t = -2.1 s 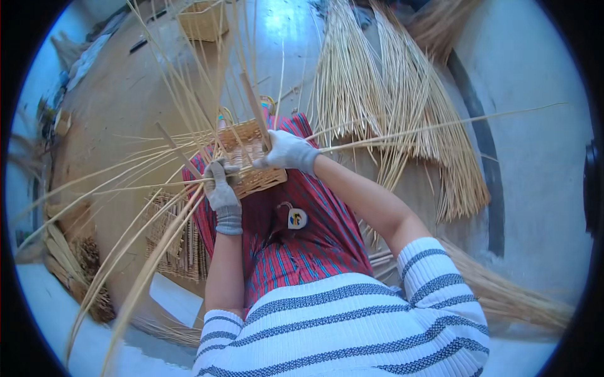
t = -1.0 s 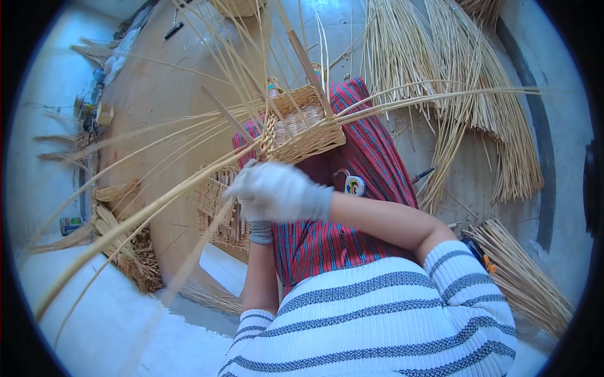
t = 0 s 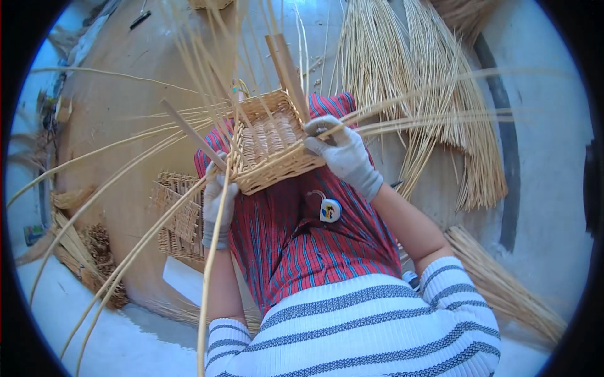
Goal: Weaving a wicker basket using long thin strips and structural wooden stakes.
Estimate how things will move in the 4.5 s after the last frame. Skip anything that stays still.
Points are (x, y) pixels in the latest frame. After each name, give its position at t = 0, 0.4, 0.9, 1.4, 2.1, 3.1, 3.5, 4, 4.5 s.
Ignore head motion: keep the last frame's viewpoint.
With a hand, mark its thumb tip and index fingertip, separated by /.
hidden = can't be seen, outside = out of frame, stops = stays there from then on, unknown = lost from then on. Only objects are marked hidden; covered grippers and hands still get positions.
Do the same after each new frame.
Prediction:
left hand: (237, 182)/(221, 155) (262, 175)/(234, 157) (253, 163)/(234, 156) (271, 190)/(262, 178) (276, 149)/(272, 144) (252, 195)/(221, 176) (255, 193)/(230, 177) (260, 159)/(261, 163) (264, 149)/(258, 161)
right hand: (305, 145)/(307, 132) (312, 152)/(313, 146) (210, 104)/(197, 75) (343, 134)/(337, 132) (325, 165)/(316, 161) (189, 121)/(190, 115) (266, 151)/(257, 160) (284, 137)/(284, 123) (320, 133)/(313, 125)

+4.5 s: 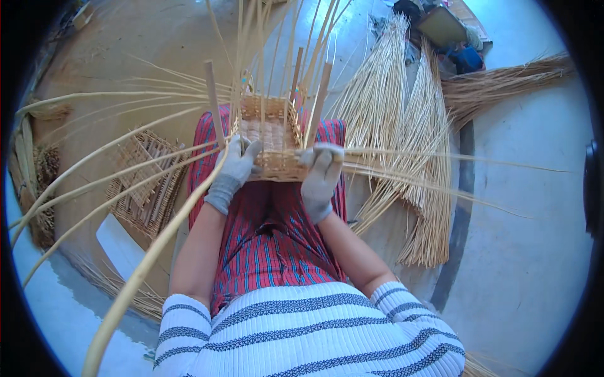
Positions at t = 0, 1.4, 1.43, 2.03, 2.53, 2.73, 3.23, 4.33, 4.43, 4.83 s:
rectangular wicker basket with stakes and long strips: (270, 139) (264, 131) (266, 130) (279, 150) (277, 145) (275, 143) (267, 138) (278, 137) (272, 137) (268, 139)
left hand: (260, 143)/(249, 152) (259, 160)/(267, 136) (259, 159)/(267, 137) (208, 185)/(211, 182) (222, 129)/(212, 112) (227, 143)/(221, 130) (245, 155)/(232, 140) (257, 154)/(256, 136) (265, 140)/(266, 136) (270, 145)/(267, 146)
right hand: (321, 147)/(318, 139) (281, 152)/(289, 132) (282, 151)/(289, 133) (178, 264)/(162, 240) (329, 134)/(301, 149) (320, 141)/(305, 145) (286, 164)/(289, 156) (334, 163)/(332, 162) (324, 152)/(326, 149) (339, 147)/(338, 141)

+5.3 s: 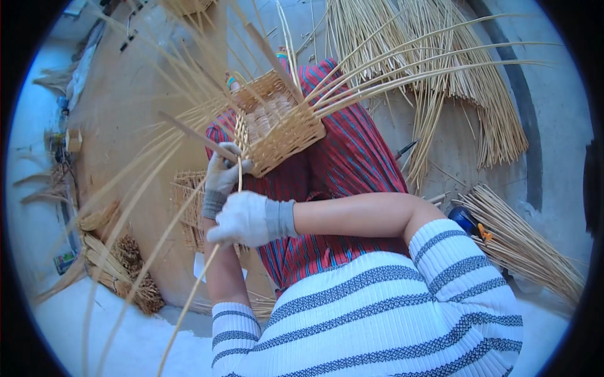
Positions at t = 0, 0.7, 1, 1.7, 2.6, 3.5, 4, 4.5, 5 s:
rectangular wicker basket with stakes and long strips: (276, 123) (264, 122) (277, 131) (266, 120) (255, 129) (279, 123) (256, 128) (262, 123) (271, 130)
left hand: (249, 163)/(237, 152) (248, 152)/(238, 142) (256, 129)/(265, 137) (232, 116)/(221, 113) (318, 120)/(280, 84) (259, 40)/(252, 33) (232, 175)/(230, 170) (186, 148)/(220, 146) (246, 148)/(240, 146)
right hand: (238, 238)/(230, 240) (294, 107)/(300, 99) (211, 91)/(197, 81) (345, 72)/(346, 66) (355, 34)/(346, 31) (288, 101)/(304, 91) (267, 111)/(266, 86) (285, 108)/(285, 125) (207, 110)/(205, 103)

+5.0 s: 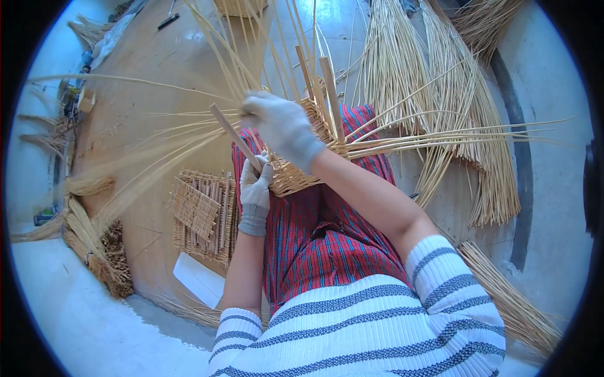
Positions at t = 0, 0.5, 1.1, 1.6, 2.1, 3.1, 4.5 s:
rectangular wicker basket with stakes and long strips: (297, 156) (291, 159) (297, 147) (305, 146) (314, 149) (207, 123) (223, 67)
small blue and white tape measure: hidden hidden hidden hidden hidden (287, 123) outside
left hand: (270, 166)/(265, 162) (265, 164)/(262, 158) (295, 152)/(294, 149) (305, 143)/(302, 149) (307, 156)/(294, 130) (141, 130)/(115, 127) (47, 172)/(54, 141)
right hand: (249, 119)/(249, 112) (269, 111)/(273, 73) (336, 131)/(336, 116) (382, 136)/(379, 131) (379, 174)/(371, 182) (306, 95)/(305, 90) outside

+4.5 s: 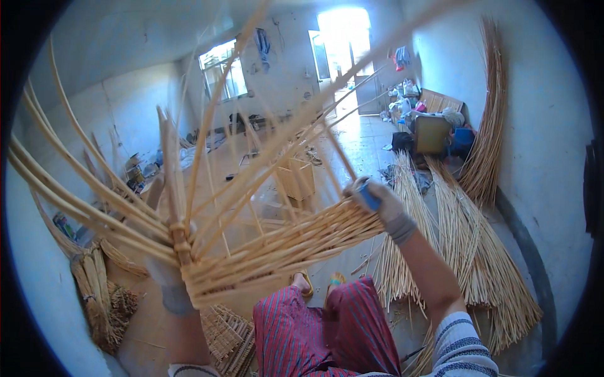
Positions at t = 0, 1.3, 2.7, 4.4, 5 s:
rectangular wicker basket with stakes and long strips: (283, 247) (328, 280) (320, 310) (316, 301) (316, 301)
small blue and white tape measure: (369, 197) (381, 250) (281, 257) (308, 275) (388, 205)
left hand: (157, 233)/(167, 221) (259, 266)/(267, 260) (301, 329)/(301, 306) (288, 273)/(290, 273) (231, 245)/(233, 241)
right hand: (366, 183)/(353, 193) (380, 243)/(376, 245) (276, 248)/(276, 254) (301, 281)/(306, 267) (379, 203)/(378, 209)

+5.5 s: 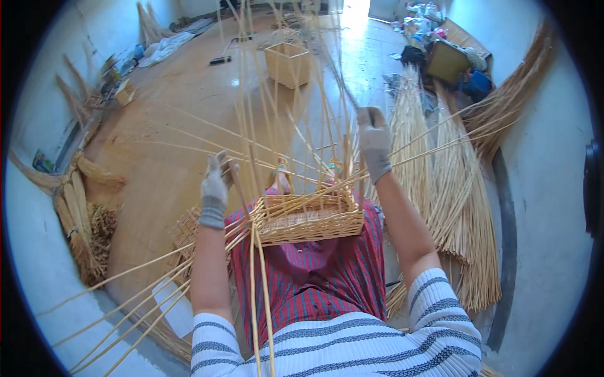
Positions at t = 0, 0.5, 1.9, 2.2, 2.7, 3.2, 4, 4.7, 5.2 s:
small blue and white tape measure: (365, 118) (326, 144) (388, 151) (386, 153) (370, 216) (339, 296) stops
left hand: (209, 157)/(225, 153) (214, 153)/(227, 149) (232, 158)/(233, 151) (229, 159)/(229, 150) (238, 216)/(236, 205) (284, 243)/(266, 220) (283, 228)/(276, 227) (285, 223)/(282, 224) (280, 215)/(273, 221)
right hand: (357, 112)/(356, 117) (321, 140)/(325, 139) (379, 151)/(358, 139) (374, 148)/(364, 133) (360, 220)/(364, 203) (319, 218)/(318, 213) (263, 163)/(267, 158) (309, 204)/(307, 187) (335, 212)/(334, 210)

